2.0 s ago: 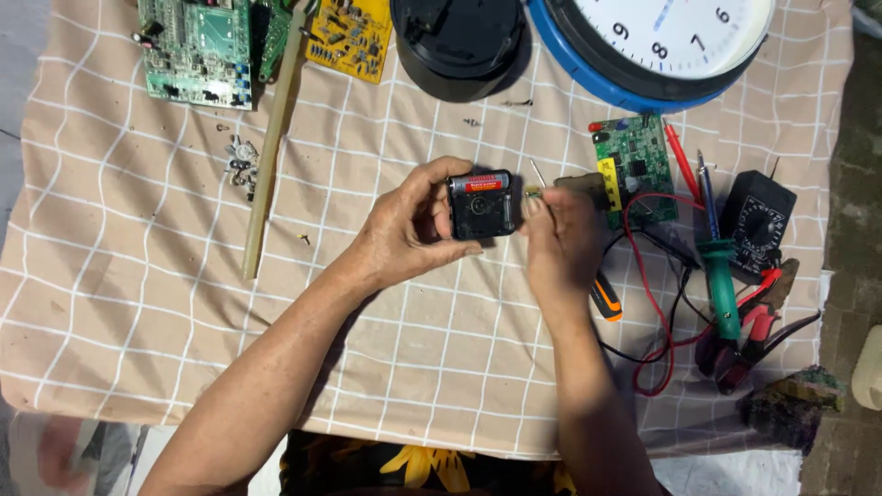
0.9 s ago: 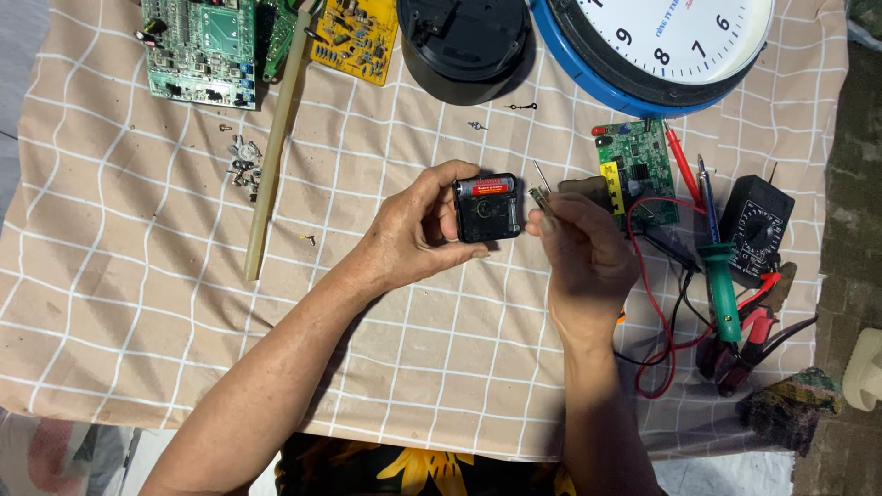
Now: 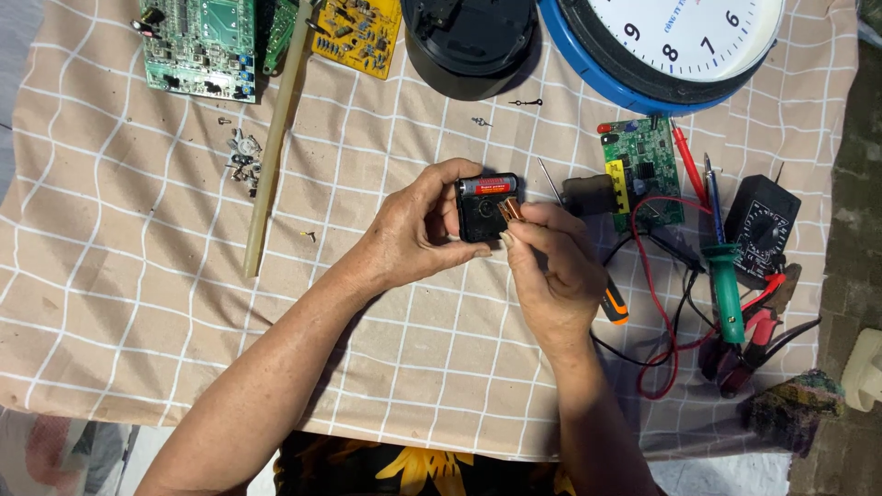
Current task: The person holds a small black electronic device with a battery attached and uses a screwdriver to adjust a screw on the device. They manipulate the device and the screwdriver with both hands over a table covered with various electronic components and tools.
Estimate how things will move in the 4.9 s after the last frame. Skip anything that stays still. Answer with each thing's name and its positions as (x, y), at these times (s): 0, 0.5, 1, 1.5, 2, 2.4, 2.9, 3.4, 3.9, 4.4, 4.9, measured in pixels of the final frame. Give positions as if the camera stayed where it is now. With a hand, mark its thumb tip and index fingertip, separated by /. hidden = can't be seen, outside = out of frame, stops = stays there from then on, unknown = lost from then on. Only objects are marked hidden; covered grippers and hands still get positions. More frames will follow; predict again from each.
small copper coil board: (510, 211) (508, 210) (513, 220) (510, 225) (510, 230) (507, 229) (507, 225) stops
right hand: (508, 232)/(516, 228) (507, 234)/(510, 225) (518, 234)/(525, 201) (509, 240)/(522, 203) (510, 244)/(523, 212) (511, 241)/(522, 209) (510, 239)/(519, 208) (512, 235)/(523, 207) stops

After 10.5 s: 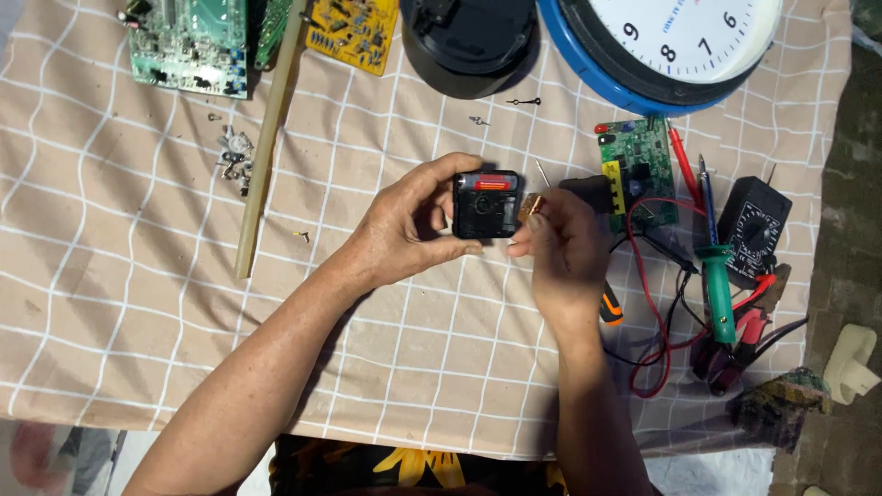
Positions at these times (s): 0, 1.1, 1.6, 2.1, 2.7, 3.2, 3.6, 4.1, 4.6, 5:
small copper coil board: (529, 207) (538, 209) (544, 214) (526, 222) (531, 217) (519, 220) (510, 221) (508, 224) stops
left hand: (484, 248)/(478, 162) (486, 252)/(482, 165) (487, 251)/(485, 168) (487, 252)/(485, 169) (485, 252)/(486, 171) (487, 254)/(488, 171) stops
right hand: (540, 213)/(532, 206) (541, 223)/(554, 195) (551, 230)/(556, 195) (523, 239)/(549, 206) (527, 231)/(558, 203) (509, 232)/(539, 210) (506, 235)/(530, 213) (500, 240)/(524, 209) (502, 244)/(519, 209) (512, 236)/(522, 209)

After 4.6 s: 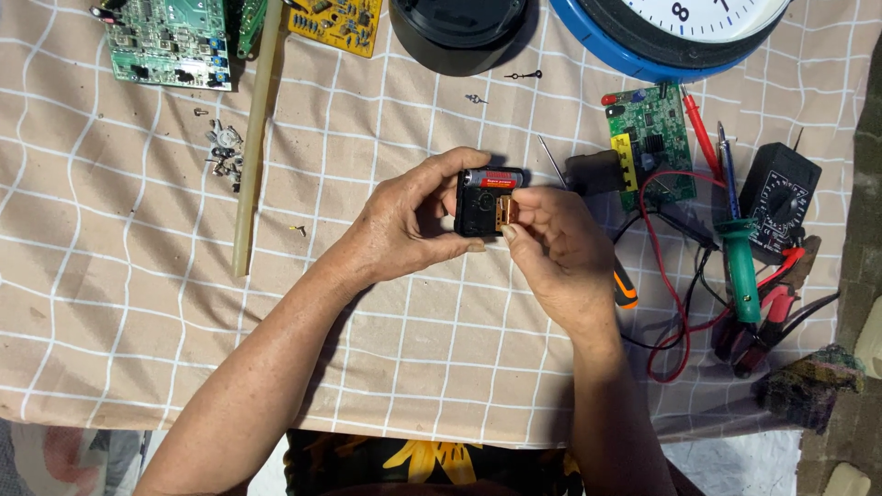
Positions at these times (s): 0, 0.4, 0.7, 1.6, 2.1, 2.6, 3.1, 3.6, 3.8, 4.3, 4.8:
right hand: (503, 228)/(519, 191) (513, 219)/(522, 190) (503, 221)/(504, 200) (493, 223)/(511, 181) (498, 225)/(510, 190) (520, 220)/(532, 187) (507, 228)/(522, 195) (501, 229)/(511, 192) (499, 229)/(511, 191) (496, 228)/(509, 189) (508, 223)/(513, 191)

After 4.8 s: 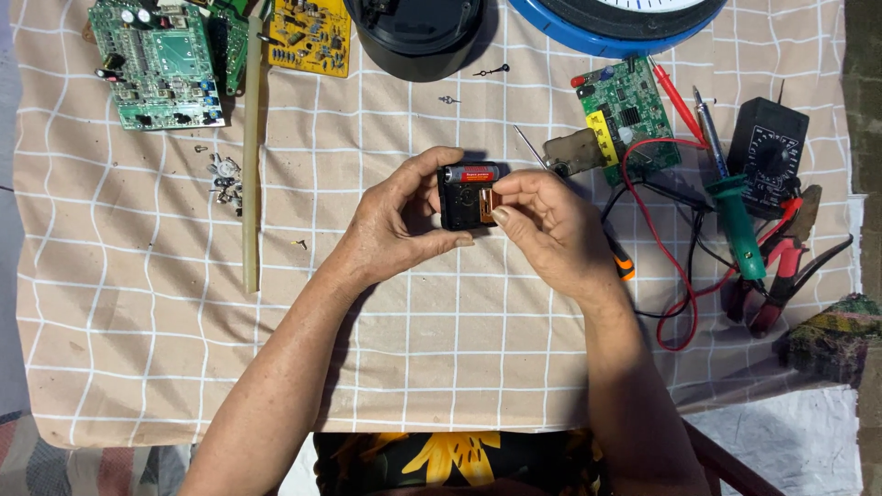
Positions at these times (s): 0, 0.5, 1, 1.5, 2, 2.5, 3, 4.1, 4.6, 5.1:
black clock movement with battery: (469, 196) (470, 196) (461, 180) (464, 177) (457, 174) (459, 181) (459, 182) (455, 182) stops
small copper coil board: (488, 205) (481, 199) (482, 186) (486, 184) (478, 180) (478, 186) (478, 190) stops
orange and black screwdriver: (616, 255) (616, 255) (616, 255) (616, 255) (616, 255) (616, 255) (616, 255) (676, 171) outside outside
left hand: (473, 238)/(459, 156) (473, 239)/(456, 152) (483, 233)/(448, 141) (471, 227)/(447, 143) (471, 221)/(442, 131) (465, 227)/(439, 139) (464, 231)/(438, 141) stops
right hand: (497, 211)/(498, 181) (483, 215)/(490, 179) (620, 177)/(629, 157) (805, 88)/(816, 82) (663, 80)/(666, 82) (656, 103)/(658, 91) (642, 131)/(635, 123) (545, 209)/(545, 190) (775, 106)/(746, 88) (789, 84)/(738, 86)

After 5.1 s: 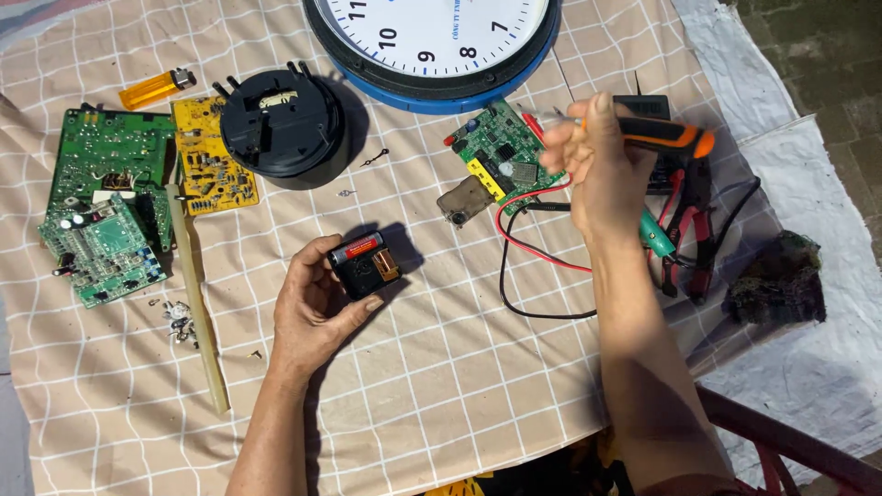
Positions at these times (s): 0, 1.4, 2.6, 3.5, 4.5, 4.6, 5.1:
orange and black screwdriver: (628, 130) (565, 156) (566, 153) (581, 291) (456, 326) stops
right hand: (601, 98)/(573, 107) (533, 126)/(542, 153) (530, 124)/(540, 150) (537, 237)/(529, 252) (430, 297)/(435, 298) (432, 295)/(437, 297) (431, 298)/(436, 307)

